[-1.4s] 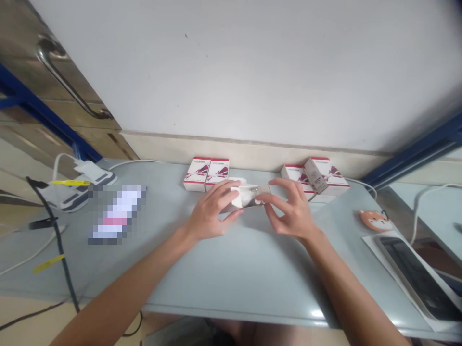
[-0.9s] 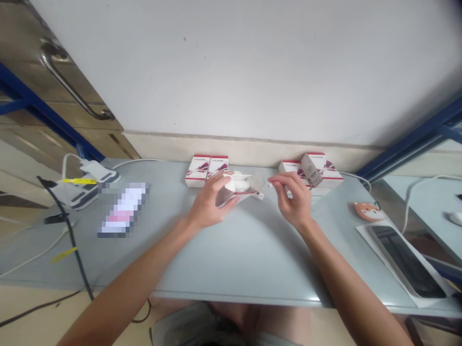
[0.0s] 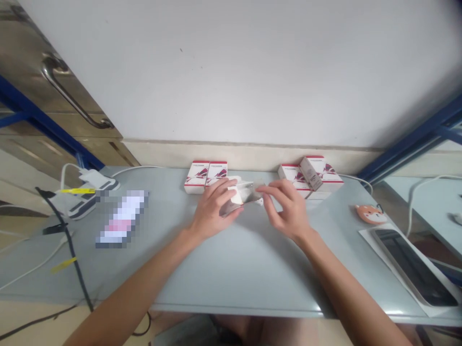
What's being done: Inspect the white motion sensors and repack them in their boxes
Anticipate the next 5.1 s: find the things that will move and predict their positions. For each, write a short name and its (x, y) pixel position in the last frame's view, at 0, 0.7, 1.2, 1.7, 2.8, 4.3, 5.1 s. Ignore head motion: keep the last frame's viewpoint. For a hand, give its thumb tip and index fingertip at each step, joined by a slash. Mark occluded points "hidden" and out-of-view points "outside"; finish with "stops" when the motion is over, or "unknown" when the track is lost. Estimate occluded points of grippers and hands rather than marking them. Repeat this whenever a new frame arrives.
white and red cardboard sensor box: (243, 194) (245, 206) (247, 201) (259, 168) (253, 179) stops
white motion sensor with antenna: hidden hidden hidden (314, 167) (250, 202) (233, 197) (245, 213)
clear plastic bag: hidden hidden hidden (319, 167) (255, 194) hidden hidden
left hand: (240, 207)/(239, 193) (244, 217)/(256, 216) (240, 208)/(249, 193) (253, 183)/(265, 159) (237, 200)/(254, 205) (228, 198)/(239, 194) (237, 206)/(253, 206)
right hand: (267, 195)/(258, 189) (255, 196)/(253, 196) (262, 189)/(261, 190) (343, 166)/(343, 167) (273, 180)/(276, 181) (255, 161)/(248, 164) (258, 190)/(254, 194)

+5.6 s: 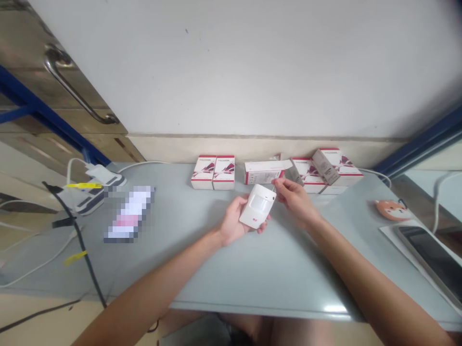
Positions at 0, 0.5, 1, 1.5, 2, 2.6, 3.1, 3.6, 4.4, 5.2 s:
white motion sensor with antenna: (258, 207) (262, 216) (260, 216) (252, 213) (243, 219) (247, 217) (248, 217) (247, 218) (243, 211) (241, 206)
left hand: (250, 200)/(264, 202) (254, 208)/(268, 208) (253, 206)/(268, 217) (246, 205)/(258, 222) (238, 205)/(251, 219) (242, 205)/(256, 215) (243, 207)/(259, 220) (244, 208)/(257, 220) (235, 202)/(252, 206) (237, 195)/(251, 202)
right hand: (275, 180)/(274, 189) (312, 162)/(307, 174) (330, 156)/(325, 170) (360, 148)/(360, 157) unknown

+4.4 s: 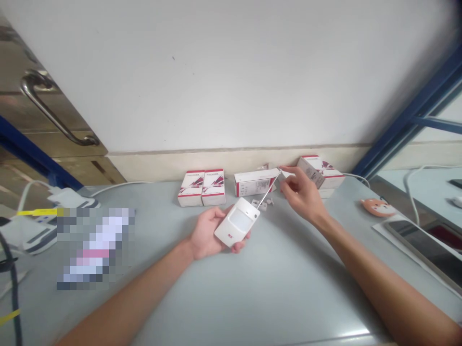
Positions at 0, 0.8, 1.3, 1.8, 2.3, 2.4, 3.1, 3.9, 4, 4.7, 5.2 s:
white motion sensor with antenna: (237, 223) (234, 218) (243, 211) (309, 165) (310, 165) (303, 166) (253, 214) (257, 208) (256, 207) (257, 203) (260, 201)
clear plastic bag: hidden hidden hidden hidden (252, 170) (251, 156) (228, 187) (241, 191) (239, 181) (247, 189) (250, 189)
left hand: (228, 213)/(246, 216) (229, 206)/(245, 212) (242, 209)/(243, 199) (264, 183)/(263, 175) (246, 174)/(243, 171) (241, 162)/(238, 162) (224, 184)/(221, 185) (251, 203)/(236, 191) (255, 209)/(239, 192) (251, 210)/(241, 189) (249, 206)/(240, 188)
right hand: (279, 182)/(279, 172) (263, 203)/(255, 195) (255, 208)/(248, 186) (297, 166)/(309, 153) (295, 170)/(318, 145) (290, 173)/(313, 150) (244, 226)/(244, 205) (245, 218)/(263, 192) (246, 217)/(263, 189) (245, 216)/(265, 189) (246, 213)/(268, 188)

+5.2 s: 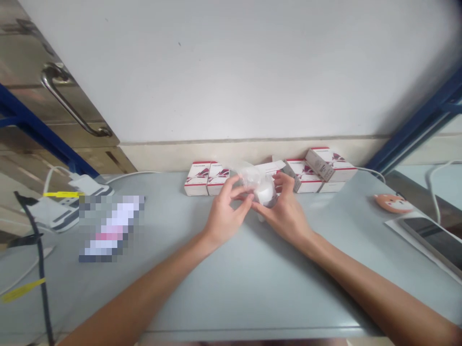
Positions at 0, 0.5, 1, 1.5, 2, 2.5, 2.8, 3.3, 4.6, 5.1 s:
white motion sensor with antenna: (264, 191) (260, 191) (254, 192) (251, 191) (252, 193) (252, 195) (252, 194) (255, 194) (240, 186) (238, 187)
clear plastic bag: (254, 179) (250, 176) (246, 175) (251, 161) (259, 162) (255, 164) (247, 171) (255, 191) (243, 186) (242, 187)
left hand: (252, 195)/(244, 178) (252, 193)/(246, 181) (253, 196)/(245, 181) (249, 194)/(239, 187) (245, 192)/(240, 188) (243, 189)/(241, 188) (241, 196)/(239, 198) (247, 206)/(249, 194) (239, 178)/(246, 180) (238, 184)/(242, 178)
right hand: (249, 202)/(273, 179) (253, 206)/(266, 172) (252, 205)/(254, 183) (252, 204)/(258, 189) (265, 186)/(264, 195) (260, 188)/(258, 183) (262, 191)/(259, 190) (258, 207)/(256, 192) (257, 196)/(260, 197) (263, 186)/(261, 180)

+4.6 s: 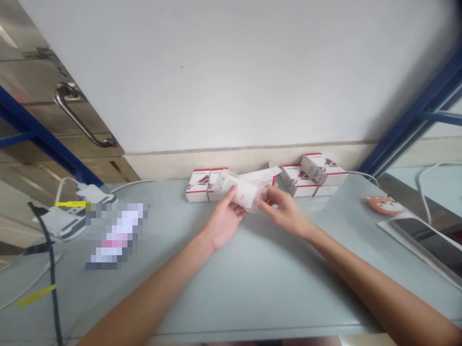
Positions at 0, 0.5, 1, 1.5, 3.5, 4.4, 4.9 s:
white and red cardboard sensor box: (260, 179) (260, 179) (260, 179) (260, 179) (268, 175) (253, 206) (248, 209)
white motion sensor with antenna: (239, 191) (237, 193) (250, 193) (245, 201) (305, 152) (268, 178) (258, 176)
clear plastic bag: (241, 191) (240, 193) (251, 193) (246, 200) (306, 149) (268, 174) (258, 171)
left hand: (237, 184)/(245, 185) (237, 190)/(241, 184) (250, 209)/(239, 180) (245, 197)/(240, 183) (279, 176)/(273, 167) (257, 216)/(245, 189) (254, 205)/(241, 187)
right hand: (255, 200)/(258, 202) (259, 191)/(258, 185) (269, 194)/(271, 196) (265, 188)/(270, 199) (284, 178)/(316, 148) (267, 195)/(273, 165) (265, 201)/(257, 179)

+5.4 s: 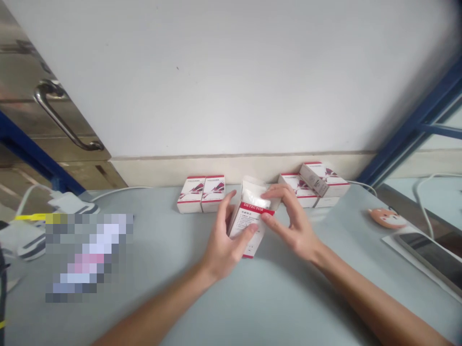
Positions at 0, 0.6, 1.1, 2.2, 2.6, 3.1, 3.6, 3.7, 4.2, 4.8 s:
white and red cardboard sensor box: (250, 226) (249, 226) (247, 220) (248, 223) (247, 224) (243, 218) (247, 211) stops
white motion sensor with antenna: (256, 197) (250, 218) (247, 215) hidden hidden (241, 214) hidden hidden hidden hidden
clear plastic bag: (256, 193) (250, 216) (248, 214) hidden hidden hidden hidden hidden hidden hidden
white mounting bracket plate: hidden hidden hidden (251, 221) (248, 223) (240, 209) (247, 212) (249, 215) stops
small white bracket joint: (272, 208) (272, 208) (272, 208) (272, 208) (272, 208) (272, 208) (277, 190) (268, 200) (257, 203) (257, 205)
left hand: (255, 224)/(236, 193) (256, 234)/(253, 203) (253, 228)/(236, 216) (257, 236)/(247, 231) (257, 237)/(249, 232) (246, 223)/(230, 205) (248, 224)/(246, 220) (248, 225)/(249, 222) (250, 225)/(252, 221) (249, 225)/(250, 217)
right hand: (265, 213)/(264, 201) (266, 226)/(270, 220) (266, 211)/(266, 210) (268, 224)/(265, 228) (265, 225)/(261, 229) (278, 200)/(271, 196) (277, 198)/(272, 189) (273, 207)/(265, 197) (272, 208)/(256, 205) (276, 208)/(256, 198)

